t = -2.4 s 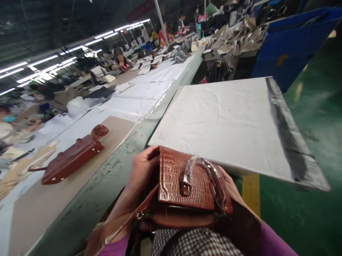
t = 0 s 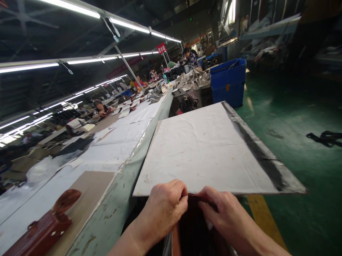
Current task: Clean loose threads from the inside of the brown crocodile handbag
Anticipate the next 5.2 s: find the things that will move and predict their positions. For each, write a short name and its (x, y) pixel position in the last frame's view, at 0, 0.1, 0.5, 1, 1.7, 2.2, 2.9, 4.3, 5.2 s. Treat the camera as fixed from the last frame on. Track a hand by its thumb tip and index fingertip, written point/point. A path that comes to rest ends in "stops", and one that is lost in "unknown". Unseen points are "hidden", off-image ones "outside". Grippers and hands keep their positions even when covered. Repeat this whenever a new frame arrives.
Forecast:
brown crocodile handbag: (192, 229) (192, 230) (195, 232) (196, 235) (195, 230) (198, 232) (200, 231) (193, 229) (195, 233)
left hand: (183, 197)/(185, 203) (183, 198)/(186, 204) (182, 200)/(185, 204) (183, 202)/(186, 206) (183, 197)/(186, 202) (184, 202)/(187, 208) (184, 196)/(183, 205) (187, 207)/(185, 201) (177, 197)/(182, 203)
right hand: (201, 203)/(196, 204) (201, 204)/(196, 206) (200, 202)/(194, 204) (201, 200)/(195, 202) (201, 199)/(197, 201) (202, 196)/(197, 198) (203, 198)/(197, 200) (192, 199)/(189, 204) (191, 197)/(185, 200)

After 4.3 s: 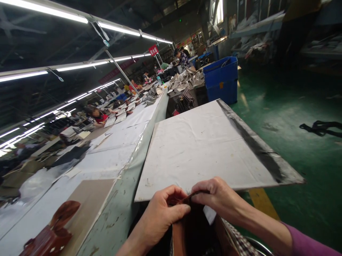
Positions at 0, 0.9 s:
left hand: (191, 209)/(188, 203) (180, 200)/(185, 205)

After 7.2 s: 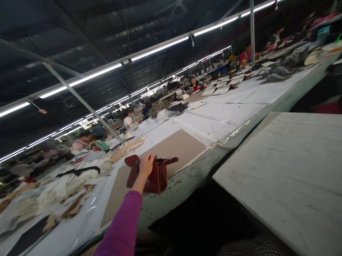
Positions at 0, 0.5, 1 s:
brown crocodile handbag: (151, 175) (149, 180) (206, 250)
left hand: (155, 156)/(154, 158) (149, 157)/(149, 163) (176, 195)/(179, 206)

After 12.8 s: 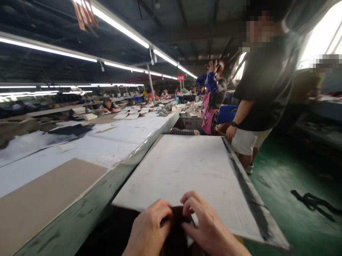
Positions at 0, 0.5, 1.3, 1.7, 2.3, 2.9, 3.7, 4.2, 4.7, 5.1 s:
brown crocodile handbag: (177, 232) (184, 245) (186, 247) (194, 248) (197, 251) (198, 248) (197, 245) (200, 250) (206, 254) outside
left hand: (166, 223)/(172, 233) (175, 222)/(178, 228) (175, 213)/(176, 218) (182, 215)/(186, 225) (187, 230)/(189, 239) (182, 230)/(184, 232) (184, 221)/(187, 226) (188, 228)/(190, 225) (194, 227)/(194, 239) (199, 241)/outside
right hand: (192, 231)/(186, 223) (192, 218)/(191, 210) (191, 224)/(188, 218) (196, 222)/(193, 218) (195, 217)/(194, 215) (201, 241)/(193, 210) (208, 244)/(196, 218) (207, 253)/(195, 219) (213, 254)/(199, 219) (215, 250)/(202, 221)

